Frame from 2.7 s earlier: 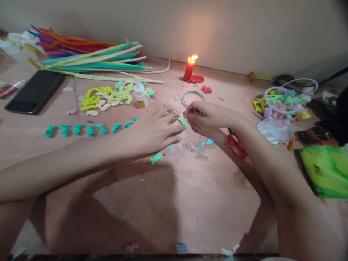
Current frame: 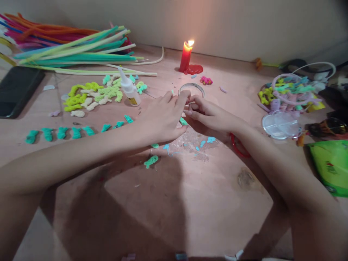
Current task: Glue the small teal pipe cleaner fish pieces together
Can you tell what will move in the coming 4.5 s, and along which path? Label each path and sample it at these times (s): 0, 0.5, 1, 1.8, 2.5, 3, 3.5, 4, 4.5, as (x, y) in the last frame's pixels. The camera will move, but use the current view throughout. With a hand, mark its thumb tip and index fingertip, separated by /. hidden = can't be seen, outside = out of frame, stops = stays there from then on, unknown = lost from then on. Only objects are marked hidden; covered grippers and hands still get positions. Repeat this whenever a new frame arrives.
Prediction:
left hand: (184, 123)/(186, 101) (181, 121)/(185, 102) (178, 120)/(182, 101) (178, 121)/(184, 100) (179, 120)/(185, 100) (175, 116)/(177, 119) (171, 117)/(172, 112) (171, 116)/(173, 114) (171, 120)/(174, 116)

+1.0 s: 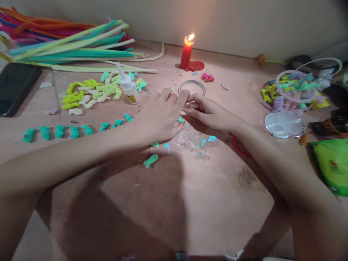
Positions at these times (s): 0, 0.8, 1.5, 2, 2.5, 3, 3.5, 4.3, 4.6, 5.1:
left hand: (179, 118)/(183, 99) (178, 119)/(184, 97) (179, 118)/(186, 97) (176, 114)/(177, 117) (171, 115)/(173, 110) (172, 114)/(173, 112) (172, 118)/(174, 114) (171, 98)/(167, 87) (90, 36)/(87, 27) (110, 75)/(102, 70)
right hand: (182, 109)/(182, 108) (180, 112)/(186, 119) (179, 113)/(188, 119) (182, 114)/(188, 118) (181, 115)/(186, 119) (181, 115)/(189, 119) (182, 115)/(188, 119) (183, 110)/(193, 117) (184, 104)/(184, 107) (133, 100)/(138, 79)

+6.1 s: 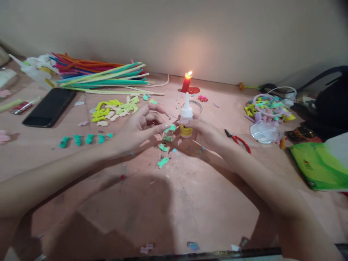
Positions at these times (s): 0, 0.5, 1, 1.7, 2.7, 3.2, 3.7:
small glue bottle with yellow label: (186, 120) (189, 123) (186, 125) (187, 112) (184, 122) (185, 111) (172, 110)
mint teal pipe cleaner fish: (171, 128) (170, 138) (172, 141) (166, 136) (165, 132) (166, 134) hidden
left hand: (170, 125)/(164, 115) (170, 134)/(165, 146) (169, 146)/(168, 147) (166, 135)/(158, 147) (162, 134)/(157, 144) (163, 134)/(160, 145) unknown
right hand: (175, 123)/(178, 124) (166, 131)/(180, 129) (168, 130)/(179, 137) (179, 117)/(184, 106) (177, 96)/(188, 118) (181, 68)/(180, 109) (170, 50)/(172, 105)

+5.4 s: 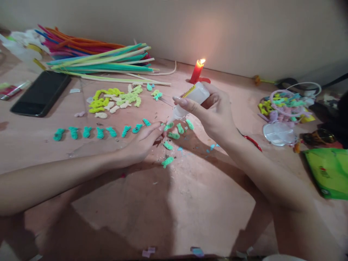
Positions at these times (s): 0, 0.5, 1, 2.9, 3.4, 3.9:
small glue bottle with yellow label: (190, 100) (190, 102) (189, 103) (155, 93) stops
mint teal pipe cleaner fish: (169, 126) (168, 126) hidden (170, 128) (174, 139) (179, 151)
right hand: (173, 97)/(186, 103) (175, 97)/(188, 107) (165, 111)/(184, 111) (165, 97)/(165, 88) (190, 142)/(182, 142) (188, 156)/(182, 159)

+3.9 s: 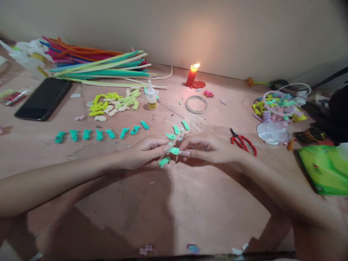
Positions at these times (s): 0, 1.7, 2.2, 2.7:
mint teal pipe cleaner fish: (175, 151) (193, 130) stops
right hand: (182, 155)/(177, 159) (196, 137)/(199, 147) (201, 125)/(209, 135) (201, 128)/(202, 128)

